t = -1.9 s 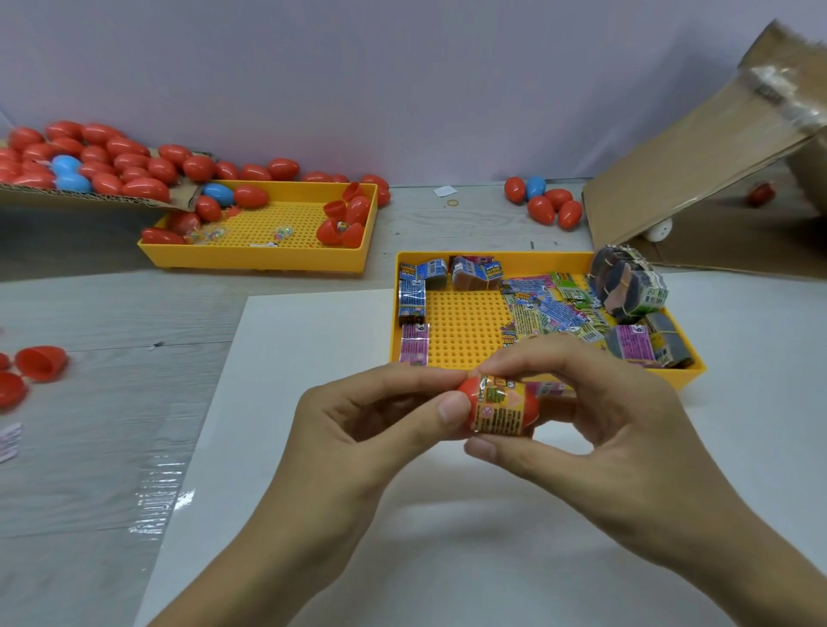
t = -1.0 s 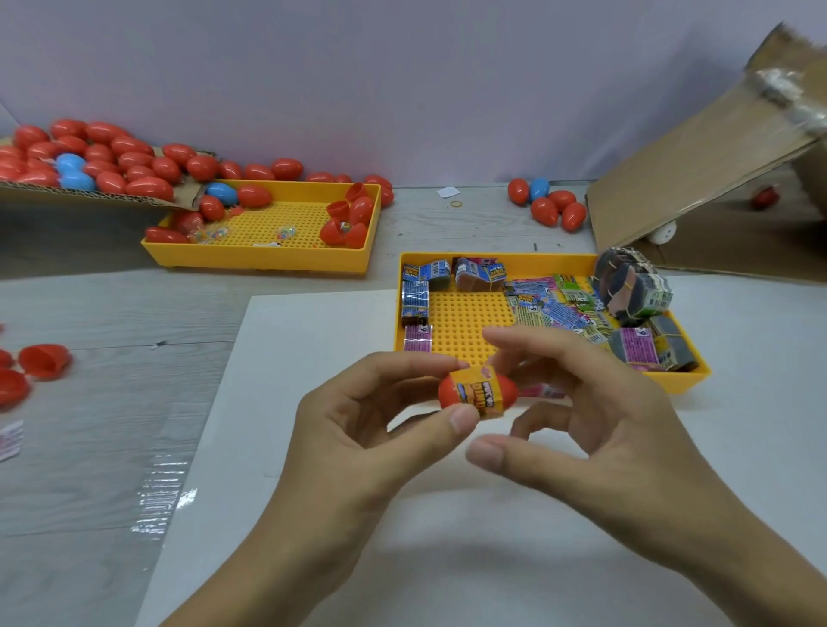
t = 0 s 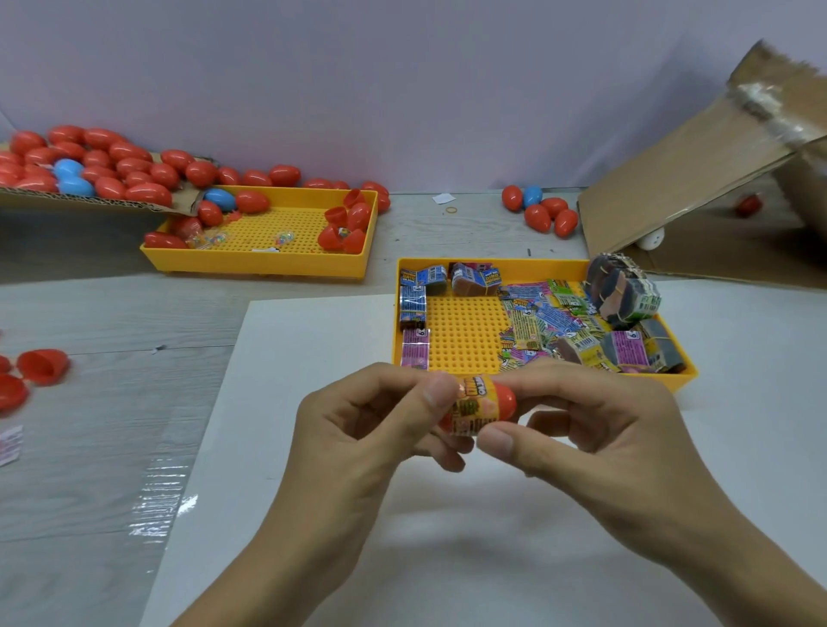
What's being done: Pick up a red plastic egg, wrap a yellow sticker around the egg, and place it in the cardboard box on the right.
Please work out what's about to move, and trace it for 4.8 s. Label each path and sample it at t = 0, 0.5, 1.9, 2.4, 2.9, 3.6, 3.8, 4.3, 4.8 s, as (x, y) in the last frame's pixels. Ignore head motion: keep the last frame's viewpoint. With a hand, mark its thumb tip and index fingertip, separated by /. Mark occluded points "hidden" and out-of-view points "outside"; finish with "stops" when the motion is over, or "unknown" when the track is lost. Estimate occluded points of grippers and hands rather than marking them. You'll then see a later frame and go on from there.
red plastic egg with yellow sticker: (476, 405) (743, 191) hidden hidden hidden hidden hidden hidden hidden
red plastic egg: (358, 216) (358, 216) (358, 216) (353, 214) (366, 211) (422, 387) (424, 386) (463, 379) (454, 367)
left hand: (450, 377)/(460, 396) (392, 363)/(426, 386) (344, 250)/(347, 243) (362, 203)/(361, 193) (358, 195)/(357, 174) (450, 397)/(412, 357) (444, 401)/(420, 350) (443, 376)/(451, 375) (429, 386)/(440, 352)
right hand: (489, 427)/(471, 382) (762, 202)/(750, 178) (403, 342)/(417, 360) (426, 342)/(419, 363) (432, 335)/(422, 358) (432, 354)/(435, 387) (444, 371)/(431, 390) (477, 342)/(483, 388) (473, 370)/(457, 349)

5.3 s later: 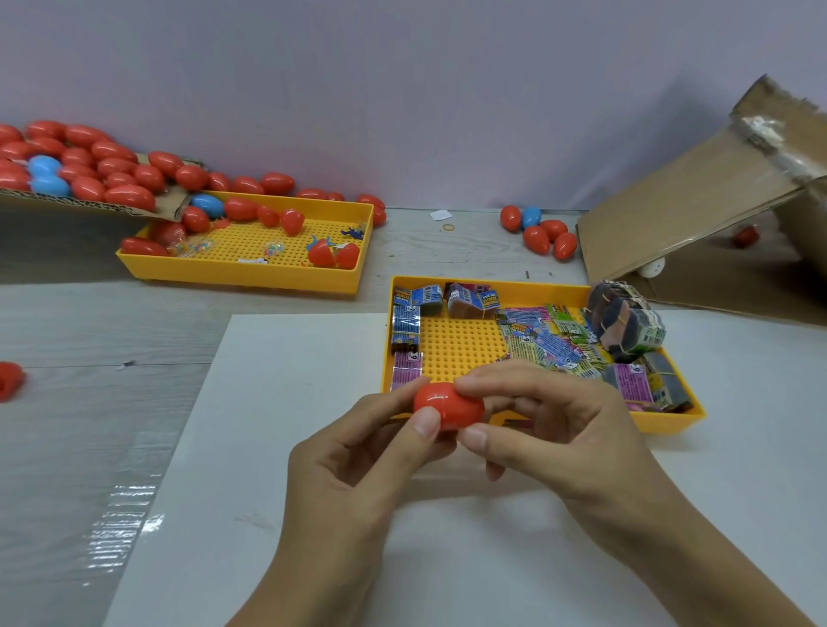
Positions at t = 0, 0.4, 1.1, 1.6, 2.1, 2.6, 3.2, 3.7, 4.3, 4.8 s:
red plastic egg: (448, 406) (452, 405) (452, 421) (441, 400) (448, 405) (428, 437) (411, 493) (384, 471) (381, 477) (378, 478)
yellow sticker sleeve: (522, 349) (522, 349) (522, 349) (522, 349) (522, 349) (529, 335) (483, 410) (461, 414) (469, 442) (483, 443)
left hand: (437, 422)/(432, 372) (446, 442)/(438, 376) (433, 411)/(440, 430) (448, 432)/(426, 384) (442, 444)/(435, 393) (437, 453)/(431, 424) (412, 392)/(483, 447) (478, 450)/(467, 412) (478, 472)/(464, 465) (466, 466)/(459, 463)
right hand: (464, 446)/(451, 395) (475, 442)/(459, 400) (482, 430)/(468, 412) (543, 344)/(529, 323) (544, 322)/(537, 312) (533, 306)/(537, 316) (481, 418)/(487, 416) (497, 432)/(499, 435) (471, 481)/(462, 455) (513, 493)/(502, 460)

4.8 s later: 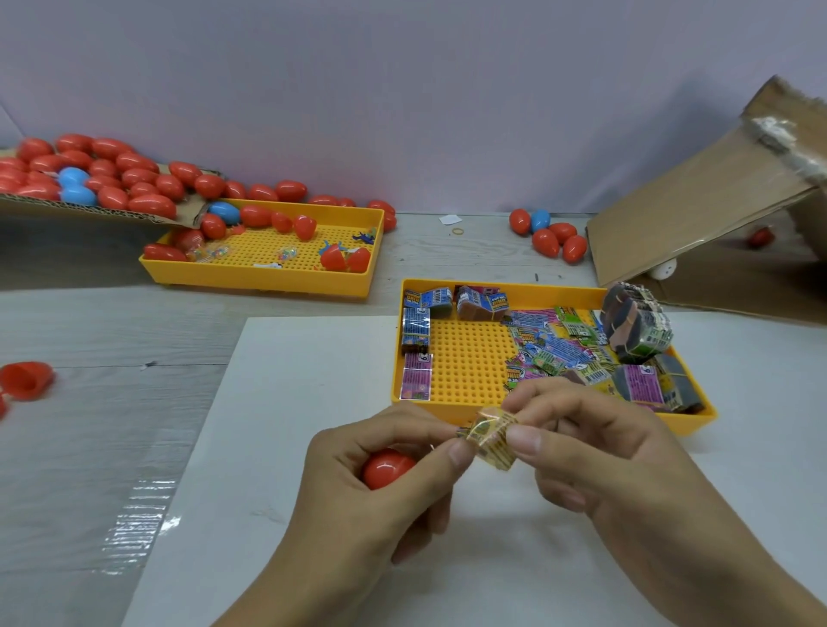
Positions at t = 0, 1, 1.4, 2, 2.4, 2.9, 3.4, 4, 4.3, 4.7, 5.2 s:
red plastic egg: (389, 471) (400, 492) (399, 490) (442, 439) (451, 427) (455, 440) (448, 441) (479, 459) (485, 458) stops
yellow sticker sleeve: (491, 437) (478, 461) (480, 453) (486, 433) (492, 430) (487, 444) (480, 442) (510, 468) (513, 468) (522, 473) (519, 475)
left hand: (474, 461)/(468, 459) (468, 448)/(481, 442) (474, 458)/(478, 440) (481, 465)/(457, 409) (471, 462)/(463, 384) (478, 475)/(474, 394) (473, 469)/(467, 392) (489, 479)/(481, 412) (502, 484)/(486, 394) (506, 494)/(477, 417) (507, 497)/(484, 406)
right hand: (520, 485)/(510, 456) (499, 454)/(473, 475) (498, 475)/(482, 468) (502, 457)/(485, 445) (518, 437)/(488, 444) (506, 455)/(478, 449) (502, 456)/(484, 433) (504, 453)/(523, 454) (478, 468)/(481, 450) (490, 438)/(469, 456) (503, 439)/(465, 441)

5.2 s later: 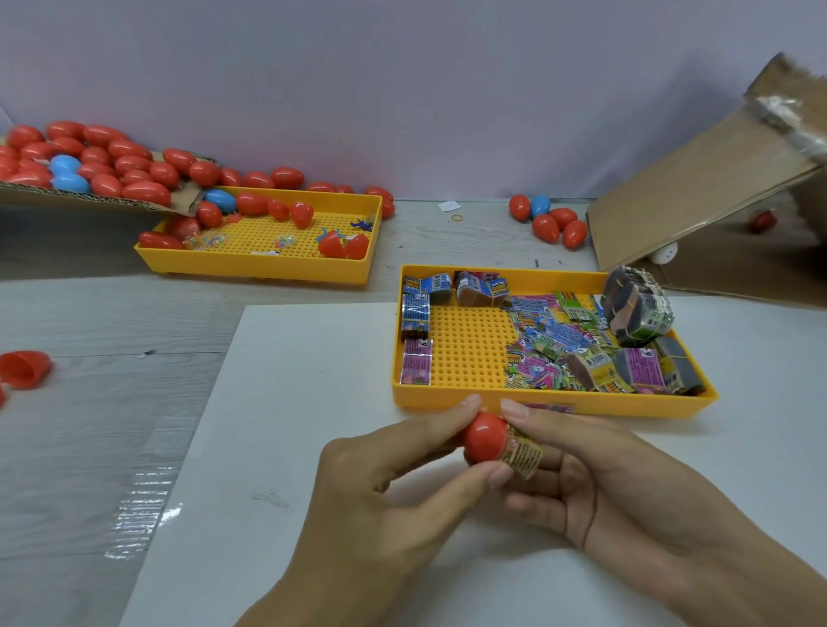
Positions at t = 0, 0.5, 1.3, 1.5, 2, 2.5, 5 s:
red plastic egg: (490, 440) (466, 419) (495, 442) (499, 442) (492, 440) (484, 435) (503, 454)
yellow sticker sleeve: (521, 452) (495, 421) (526, 451) (530, 453) (518, 453) (512, 441) (532, 472)
left hand: (508, 478)/(484, 388) (488, 456)/(466, 386) (508, 472)/(480, 393) (508, 471)/(484, 392) (489, 451)/(478, 394) (518, 467)/(481, 411) unknown
right hand: (503, 420)/(465, 424) (537, 422)/(495, 419) (522, 429)/(471, 428) (530, 445)/(473, 432) (501, 419)/(458, 428) (482, 465)/(473, 395) (527, 451)/(479, 441)

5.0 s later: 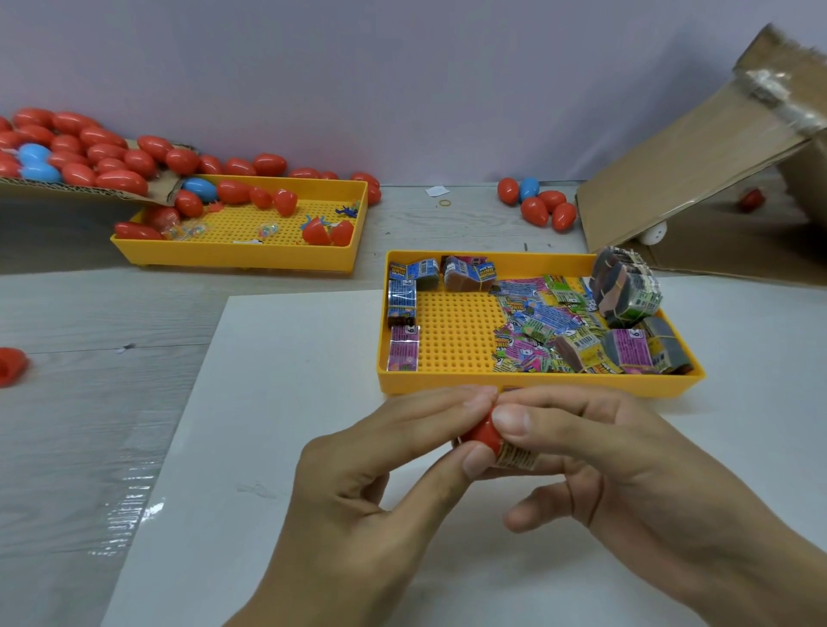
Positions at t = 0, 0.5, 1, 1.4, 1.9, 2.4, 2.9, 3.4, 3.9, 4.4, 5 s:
red plastic egg: (486, 437) (500, 437) (497, 437) (495, 445) (473, 417) (474, 418) (475, 443) (459, 395) outside hidden hidden
yellow sticker sleeve: (516, 454) (533, 451) (523, 446) (518, 474) (476, 417) (487, 420) (483, 442) (471, 396) outside hidden hidden
right hand: (509, 432)/(463, 425) (513, 411)/(449, 411) (520, 402)/(452, 407) (504, 460)/(466, 436) (517, 405)/(466, 405) (482, 469)/(462, 390) (496, 390)/(448, 470) (464, 444)/(460, 359) (826, 39)/outside (739, 150)/(722, 161) (416, 396)/(410, 395)

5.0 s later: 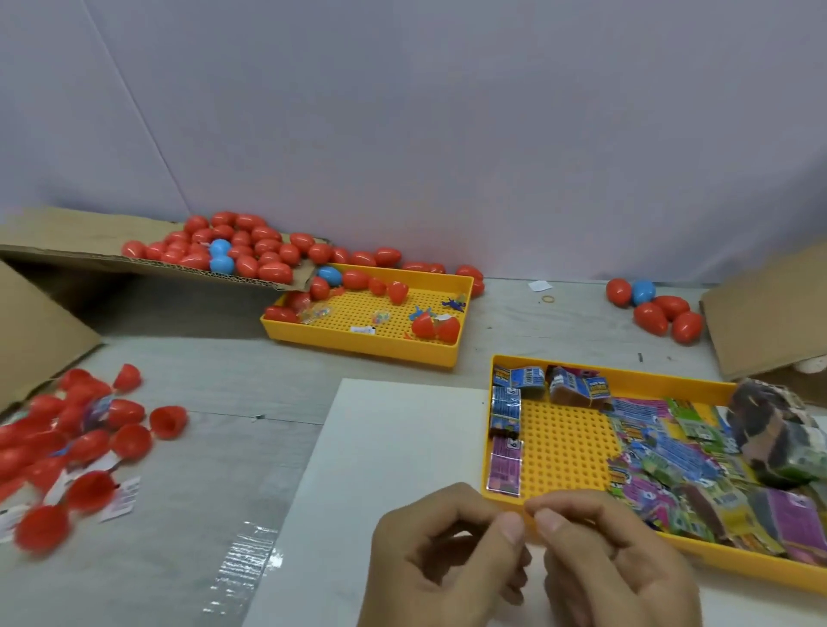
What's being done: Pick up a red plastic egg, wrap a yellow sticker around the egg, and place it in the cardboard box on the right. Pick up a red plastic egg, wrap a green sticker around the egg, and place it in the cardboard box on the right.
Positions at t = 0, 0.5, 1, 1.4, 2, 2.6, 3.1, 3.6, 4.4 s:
red plastic egg: (469, 273) (508, 267) (562, 259) (571, 492) (593, 565) (605, 530) (595, 526) (601, 547) (592, 561)
green sticker sleeve: hidden (658, 467) (658, 467) (658, 467) (658, 467) (658, 467) (658, 467) (658, 467) (651, 485)
left hand: (527, 537)/(530, 563) (488, 272)/(485, 257) (580, 265)/(575, 239) (610, 543)/(571, 468) (626, 617)/(589, 522) (597, 563)/(581, 495) (580, 563)/(581, 502) (612, 604)/(590, 498) (616, 609)/(587, 529)

